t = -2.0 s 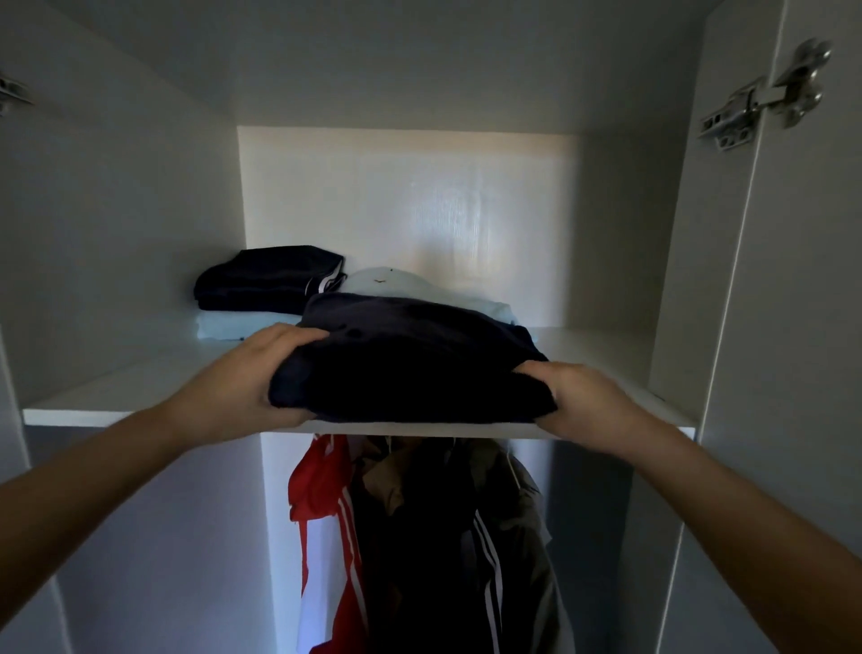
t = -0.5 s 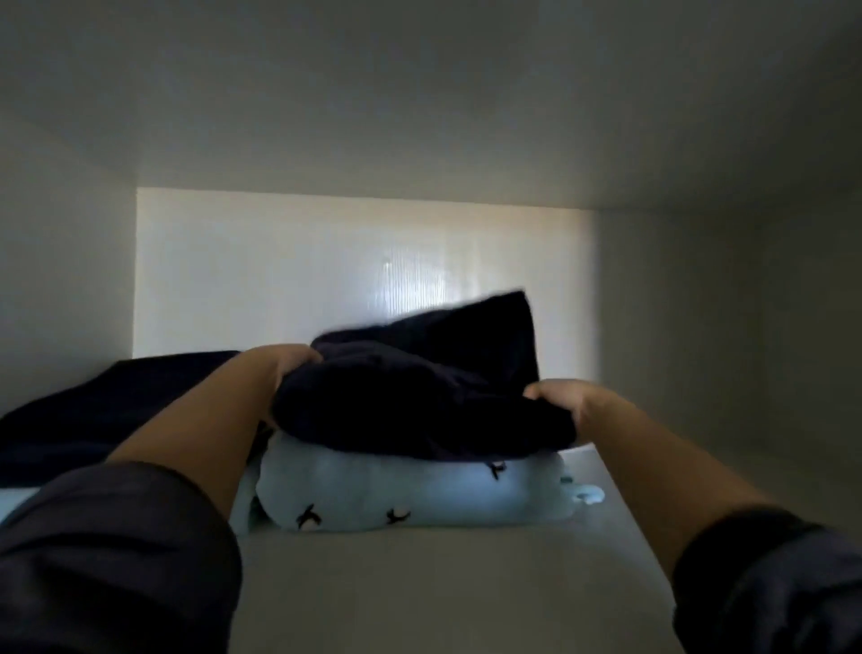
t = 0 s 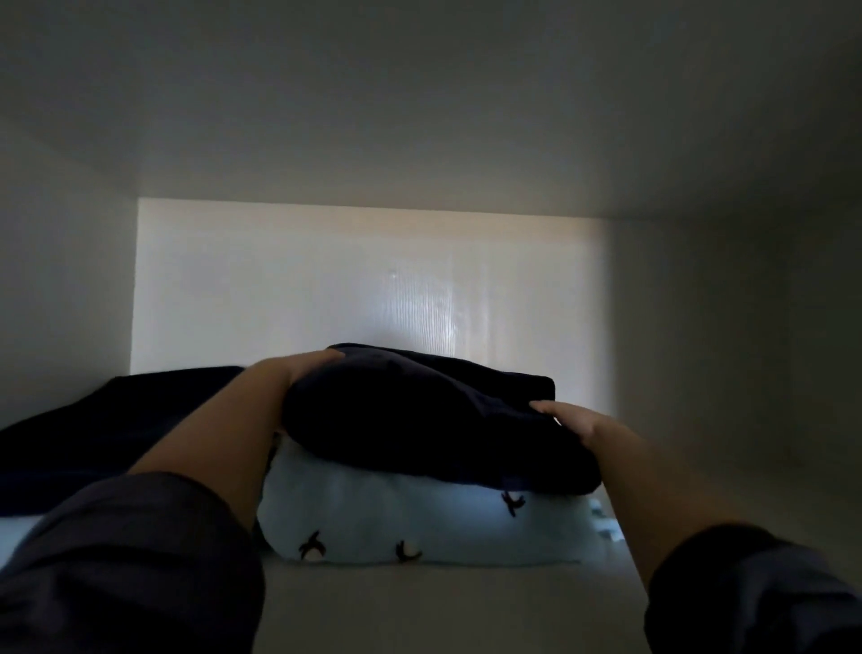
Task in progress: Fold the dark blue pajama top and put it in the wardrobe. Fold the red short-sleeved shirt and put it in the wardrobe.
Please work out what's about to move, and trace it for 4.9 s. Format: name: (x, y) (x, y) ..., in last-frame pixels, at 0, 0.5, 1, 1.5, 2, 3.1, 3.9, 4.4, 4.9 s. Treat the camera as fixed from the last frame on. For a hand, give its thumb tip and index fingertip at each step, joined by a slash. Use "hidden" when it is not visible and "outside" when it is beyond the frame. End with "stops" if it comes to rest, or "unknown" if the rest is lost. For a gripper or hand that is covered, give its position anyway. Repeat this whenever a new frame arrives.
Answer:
dark blue pajama top: (434, 415) (427, 412) (415, 418) (418, 423) (425, 430) hidden hidden hidden hidden
right hand: (519, 414)/(522, 436) (515, 425)/(516, 432) (501, 375)/(516, 346) (451, 364)/(458, 348) (467, 407)/(466, 380) unknown

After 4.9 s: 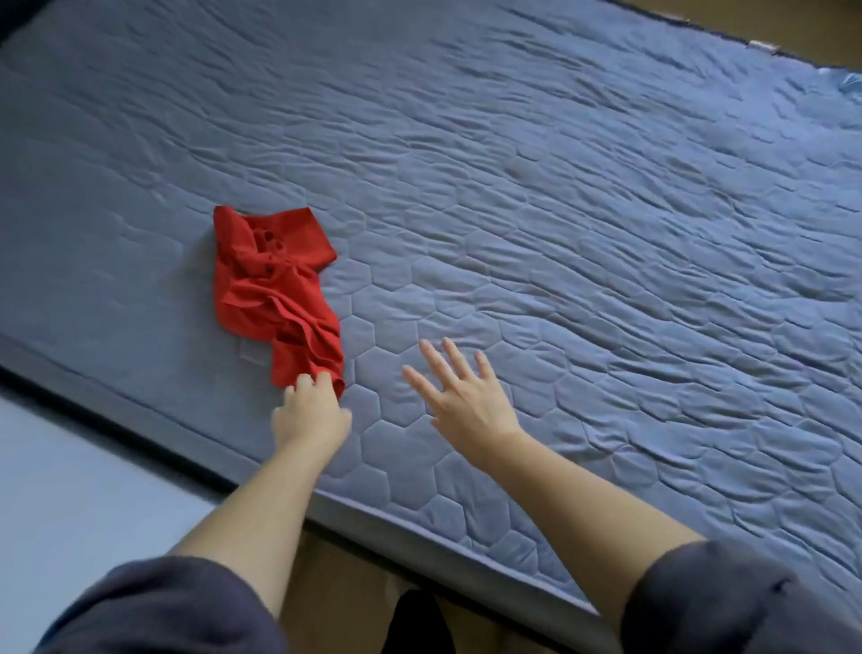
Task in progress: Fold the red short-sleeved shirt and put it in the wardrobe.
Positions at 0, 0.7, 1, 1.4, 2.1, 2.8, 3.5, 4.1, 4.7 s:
red short-sleeved polo shirt: (277, 293) (309, 326) (371, 375) (389, 367) (585, 486) (524, 470) (754, 524) hidden hidden
left hand: (341, 405)/(323, 382) (345, 406)/(350, 382) (410, 454)/(402, 444) (414, 402)/(430, 364) (502, 510)/(485, 493) (451, 391)/(440, 382) (727, 460)/(777, 440) unknown
right hand: (434, 403)/(405, 358) (348, 339)/(364, 324) (488, 366)/(487, 369) (519, 412)/(512, 409) (769, 563)/(769, 553) (548, 396)/(531, 364) (847, 525)/(843, 496) unknown

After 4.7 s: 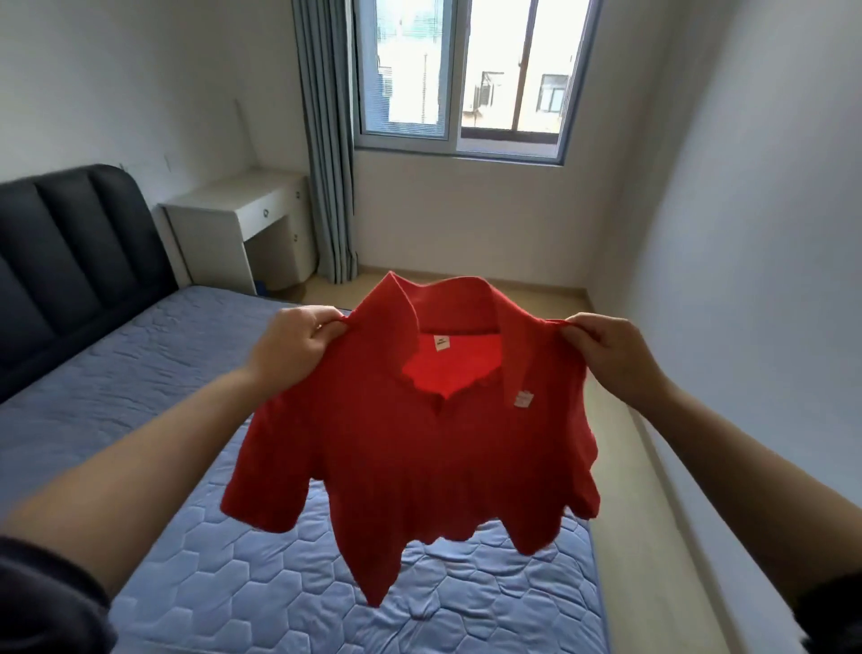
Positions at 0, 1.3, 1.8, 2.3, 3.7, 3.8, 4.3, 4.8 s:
red short-sleeved polo shirt: (431, 438) (423, 523) (439, 539) (426, 529) (425, 549) (425, 545) (423, 546) (420, 557)
left hand: (346, 321)/(355, 326) (342, 434)/(339, 442) (360, 417)/(352, 430) (388, 560)/(386, 556) outside outside (317, 622)/(309, 631) (363, 491)/(343, 486)
right hand: (562, 328)/(554, 340) (546, 446)/(540, 453) (509, 432)/(511, 442) (468, 561)/(469, 558) outside outside (491, 643)/(509, 635) (399, 523)/(408, 499)

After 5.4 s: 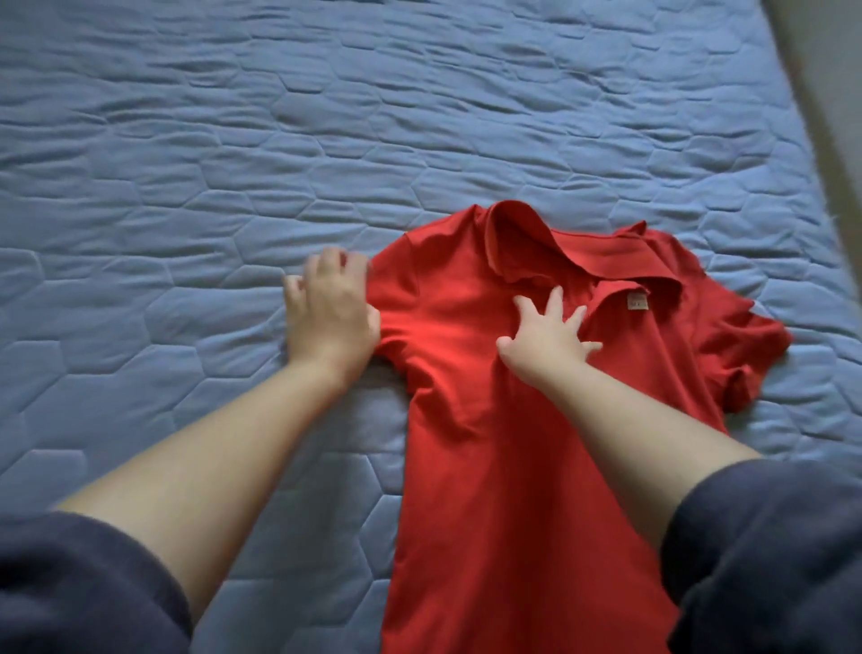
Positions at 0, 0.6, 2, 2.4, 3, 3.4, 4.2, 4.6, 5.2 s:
red short-sleeved polo shirt: (559, 432) (551, 418) (560, 415) (567, 417) (564, 419) (578, 412) (557, 384) (586, 406) (585, 431)
left hand: (363, 303)/(362, 273) (534, 356)/(510, 304) (528, 358)/(502, 309) (539, 361)/(524, 307) (534, 379)/(517, 318) (540, 375)/(522, 320) (536, 296)/(524, 250) (344, 314)/(346, 329) (354, 314)/(344, 320)
right hand: (504, 339)/(517, 297) (647, 280)/(661, 255) (796, 313)/(812, 317) (794, 308)/(812, 292) (813, 332)/(816, 334) (780, 316)/(796, 287) (585, 298)/(589, 262) (529, 347)/(525, 292) (427, 413)/(415, 357)

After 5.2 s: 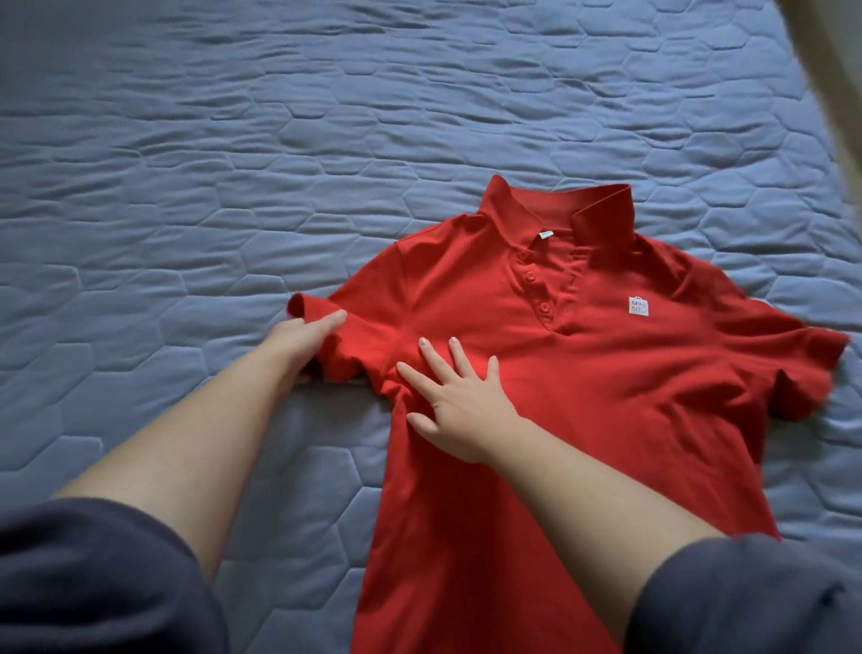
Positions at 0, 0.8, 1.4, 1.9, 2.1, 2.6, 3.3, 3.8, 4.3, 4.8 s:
red short-sleeved polo shirt: (566, 432) (586, 439) (605, 446) (572, 457) (572, 457) (569, 420) (556, 400) (559, 398) (567, 437) (567, 460)
left hand: (341, 317)/(335, 324) (537, 422)/(515, 363) (528, 449)/(518, 385) (432, 573)/(396, 497) (458, 546)/(449, 479) (628, 367)/(603, 322) (608, 397)/(593, 336) (605, 402)/(595, 337) (603, 471)/(589, 411) outside/(360, 648)
right hand: (407, 411)/(398, 358) (810, 359)/(821, 389) (664, 347)/(656, 283) (701, 557)/(713, 497) (685, 498)/(704, 450) (731, 437)/(712, 393) (670, 258)/(678, 266) (657, 273)/(654, 230) (699, 478)/(699, 425) outside

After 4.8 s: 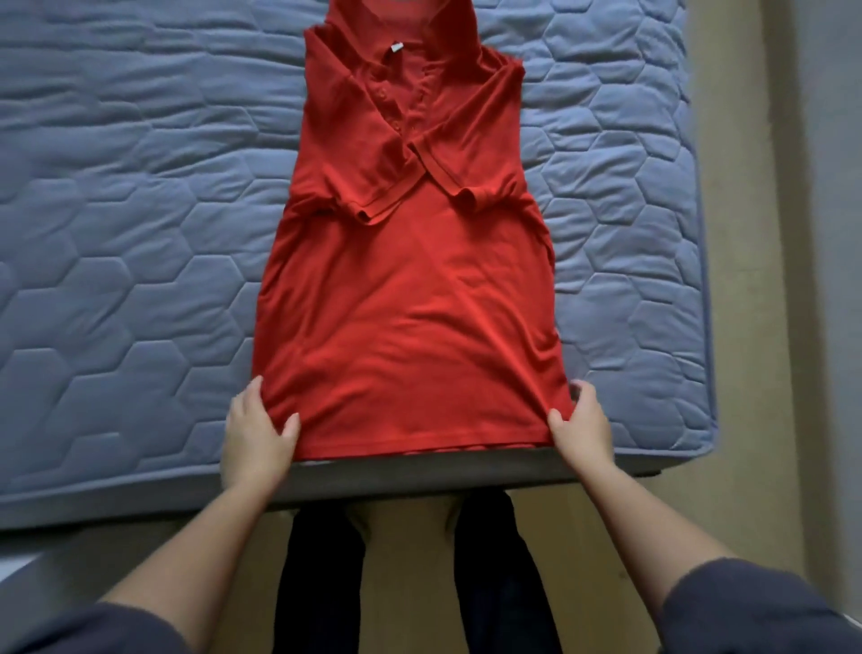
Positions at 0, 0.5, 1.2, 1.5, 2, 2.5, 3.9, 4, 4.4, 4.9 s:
red short-sleeved polo shirt: (408, 249) (409, 233) (414, 90) (412, 99) (411, 263) (406, 268) (393, 279) (388, 264) outside (398, 282)
left hand: (294, 418)/(260, 384) (240, 328)/(244, 332) (350, 200)/(346, 218) (345, 175)/(338, 182) (310, 353)/(311, 353) (280, 355)/(280, 349) (371, 347)/(378, 344) (356, 337)/(364, 333) outside (302, 340)/(306, 345)
right hand: (552, 412)/(568, 388) (602, 341)/(599, 344) (510, 187)/(541, 201) (495, 187)/(514, 187) (510, 377)/(523, 370) (515, 396)/(517, 397) (429, 212)/(434, 212) (440, 193)/(447, 197) outside (504, 347)/(514, 359)

